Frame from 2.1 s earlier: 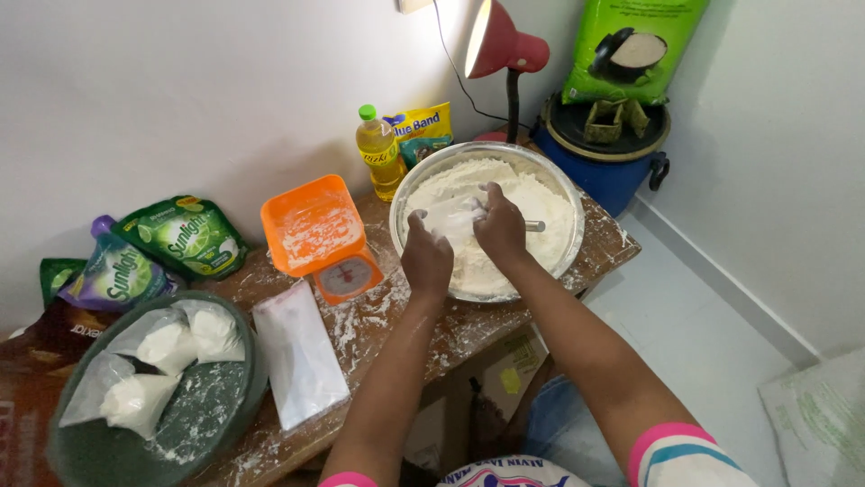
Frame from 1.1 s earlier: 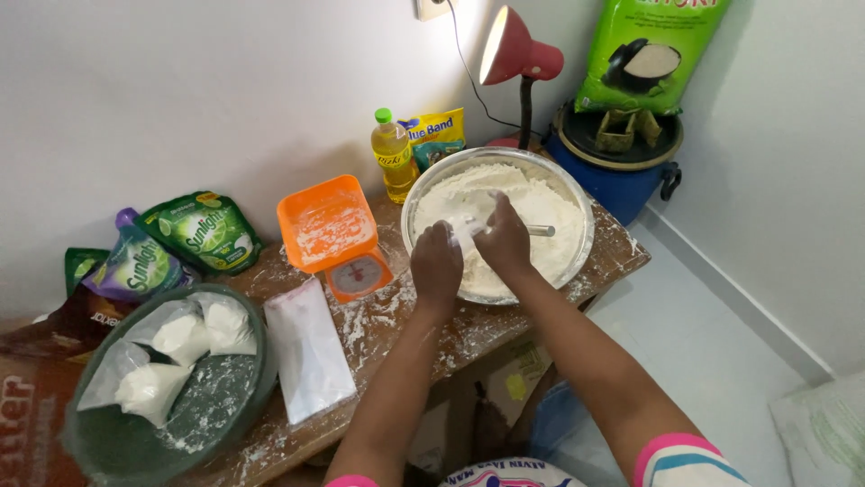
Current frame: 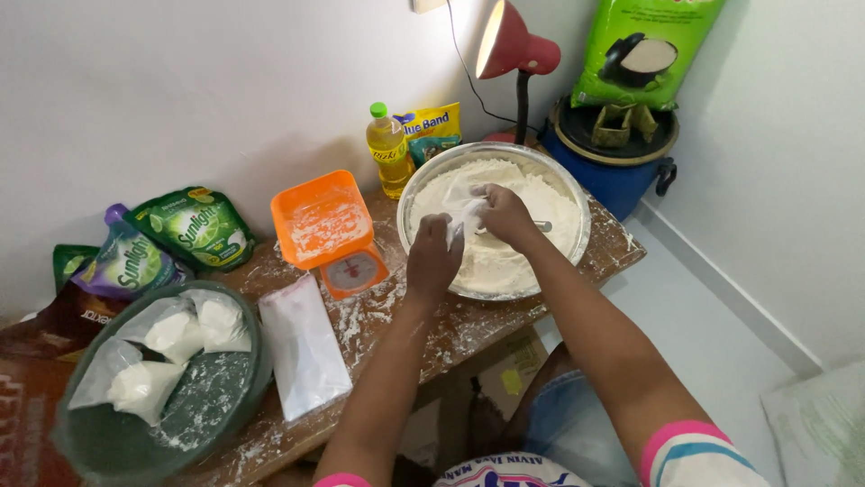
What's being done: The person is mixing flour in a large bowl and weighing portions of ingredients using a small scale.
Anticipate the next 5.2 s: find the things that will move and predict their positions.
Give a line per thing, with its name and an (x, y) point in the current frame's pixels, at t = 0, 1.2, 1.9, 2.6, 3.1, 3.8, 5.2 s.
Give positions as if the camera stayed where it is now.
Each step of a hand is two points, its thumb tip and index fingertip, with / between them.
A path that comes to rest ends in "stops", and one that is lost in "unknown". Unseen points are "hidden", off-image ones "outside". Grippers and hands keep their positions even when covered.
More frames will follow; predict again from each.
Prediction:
metal flour scoop: (539, 226) (517, 202) (492, 200) (502, 196) (479, 213) (467, 214) (509, 217)
left hand: (457, 229)/(448, 221) (447, 228)/(445, 222) (436, 217)/(429, 204) (448, 213)/(443, 206) (442, 218)/(443, 212) (441, 231)/(444, 226) (442, 231)/(446, 225)
right hand: (480, 210)/(474, 194) (540, 217)/(546, 215) (516, 221)/(517, 215) (525, 211)/(532, 208) (507, 222)/(512, 215) (485, 214)/(488, 209) (538, 217)/(544, 214)

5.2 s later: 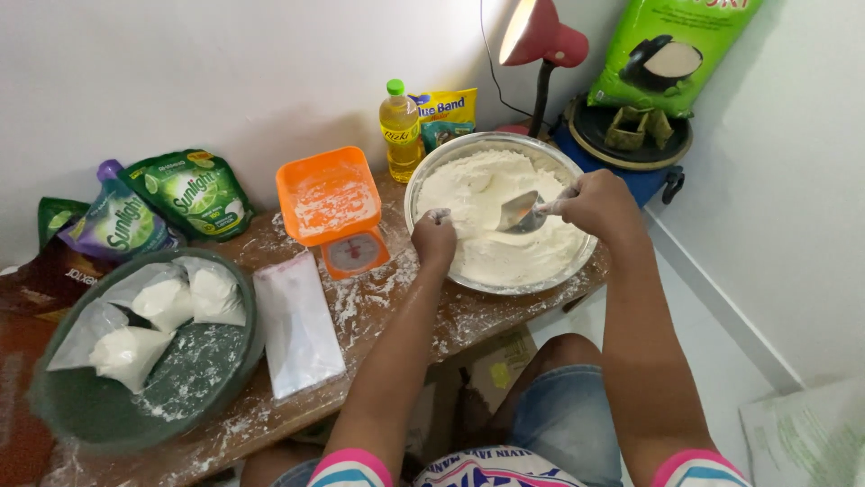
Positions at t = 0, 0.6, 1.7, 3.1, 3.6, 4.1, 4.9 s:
metal flour scoop: (523, 212) (493, 237) (473, 204) (481, 211) (469, 206) (518, 202) (478, 225)
right hand: (548, 214)/(554, 212) (513, 239)/(517, 238) (496, 203)/(499, 202) (509, 216)/(510, 211) (501, 210)/(492, 206) (540, 213)/(541, 204) (463, 209)/(463, 202)

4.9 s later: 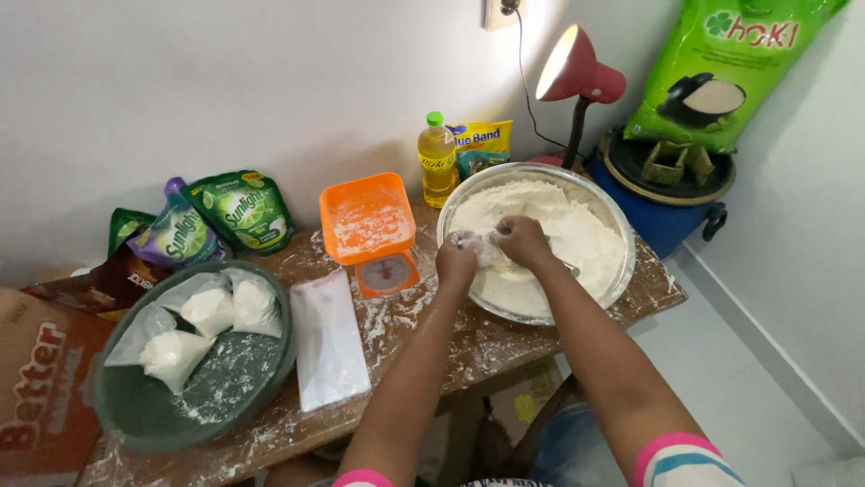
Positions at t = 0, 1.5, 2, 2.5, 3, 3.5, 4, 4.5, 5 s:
clear plastic bag for flour: (481, 249) (486, 217) (412, 166) (344, 192) (354, 194) (350, 196) (353, 198) (355, 199) (358, 188)
left hand: (474, 247)/(469, 239) (466, 193)/(458, 196) (377, 144)/(381, 152) (307, 179)/(311, 179) (321, 182)/(326, 180) (321, 173)/(323, 189) (329, 181)/(325, 191) (332, 182)/(327, 192) (324, 175)/(333, 181)
right hand: (496, 238)/(496, 230) (511, 198)/(513, 192) (440, 145)/(437, 140) (371, 164)/(369, 161) (376, 168)/(379, 161) (368, 170)/(378, 173) (369, 173)/(378, 175) (369, 174)/(379, 175) (376, 162)/(378, 165)

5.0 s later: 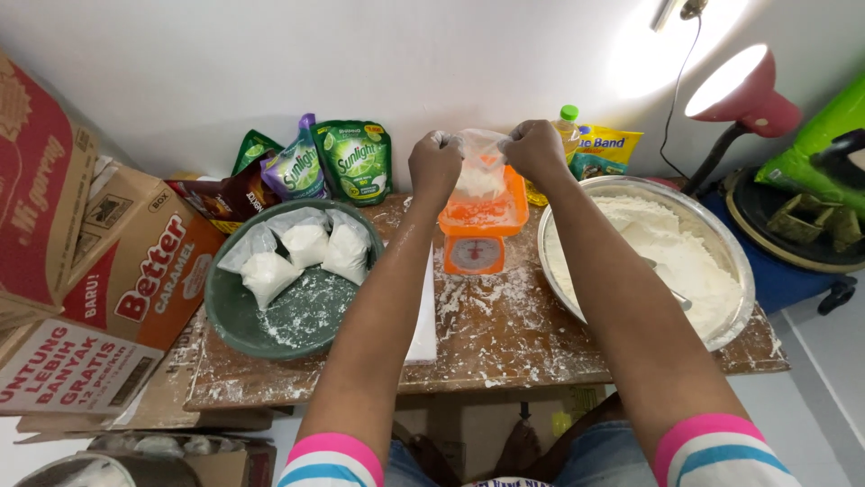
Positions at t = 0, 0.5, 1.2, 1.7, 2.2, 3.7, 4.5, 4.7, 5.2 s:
clear plastic bag for flour: (481, 166) (559, 168) (618, 245) (623, 270) (610, 261) (601, 287) (599, 278) (595, 273) (588, 274)
metal flour scoop: (660, 277) (660, 277) (660, 277) (660, 284) (674, 281) (702, 310) (683, 287) (683, 281) (745, 276)
left hand: (456, 145)/(461, 153) (543, 133)/(542, 148) (599, 222)/(594, 227) (608, 259)/(599, 264) (590, 237)/(585, 248) (586, 274)/(585, 259) (585, 275)/(583, 265) (586, 267)/(579, 259) (572, 264)/(568, 256)
right hand: (506, 144)/(505, 148) (591, 141)/(589, 143) (650, 234)/(649, 233) (668, 305)/(677, 298) (693, 300)/(695, 302) (730, 323)/(725, 313) (674, 276)/(674, 267) (672, 269)/(673, 272) (737, 286)/(736, 291)

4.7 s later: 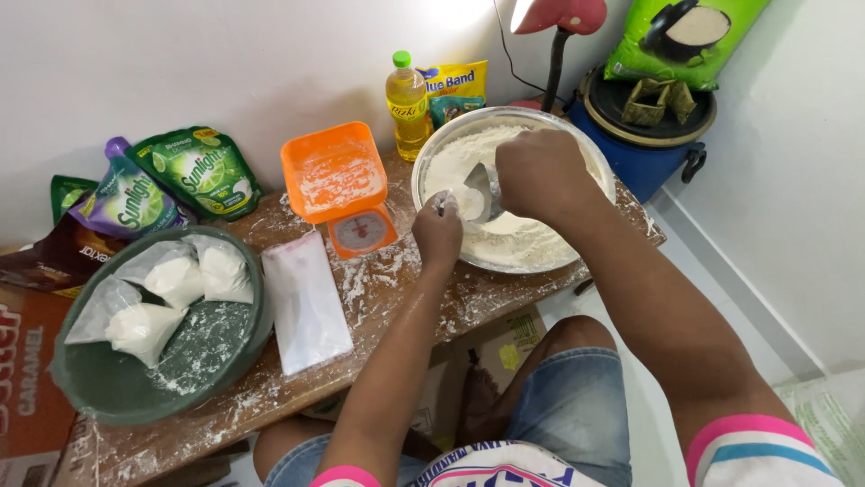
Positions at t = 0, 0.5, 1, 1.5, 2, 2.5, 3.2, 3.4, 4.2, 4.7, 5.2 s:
clear plastic bag for flour: (465, 206) (458, 209) (458, 213) (457, 214) (458, 212) (458, 187) (461, 189) (457, 175) (362, 127) (312, 144) (320, 156)
metal flour scoop: (482, 192) (530, 170) (529, 195) (514, 193) (504, 196) stops
left hand: (453, 203)/(449, 197) (440, 204)/(437, 197) (441, 206)/(438, 200) (441, 210)/(437, 207) (442, 195)/(431, 202) (434, 180)/(431, 179) (434, 168)/(433, 172) (430, 153)/(432, 160) (314, 106)/(325, 112) (263, 126)/(274, 135) (282, 138)/(291, 148)
right hand: (513, 180)/(515, 184) (566, 179)/(569, 183) (552, 195)/(554, 198) (537, 209)/(544, 201) (467, 199)/(468, 192) (485, 167)/(485, 166) (488, 172)/(486, 169) (485, 158)/(482, 158) (382, 86)/(384, 92) (330, 101)/(333, 105) (337, 118)/(342, 122)

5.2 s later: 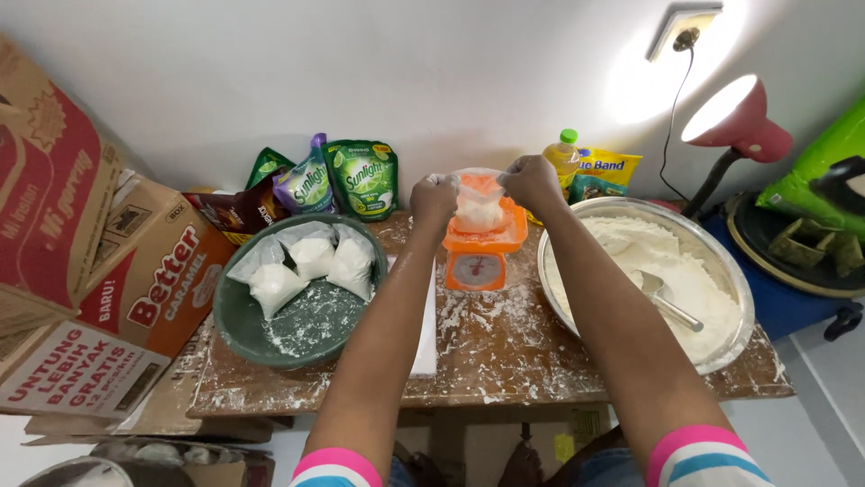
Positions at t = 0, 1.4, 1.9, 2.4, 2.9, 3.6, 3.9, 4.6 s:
clear plastic bag for flour: (477, 203) (478, 203) (478, 198) (478, 205) (478, 202) (536, 178) (589, 193) (597, 262)
left hand: (454, 179)/(457, 189) (466, 181)/(459, 188) (458, 178)/(462, 182) (463, 182)/(457, 188) (455, 186)/(457, 187) (518, 147)/(517, 162) (566, 162)/(563, 176) (583, 263)/(575, 273)
right hand: (505, 177)/(506, 181) (502, 181)/(505, 186) (501, 177)/(499, 176) (499, 185)/(500, 187) (502, 182)/(501, 183) (560, 159)/(563, 160) (625, 167)/(620, 168) (610, 247)/(610, 242)

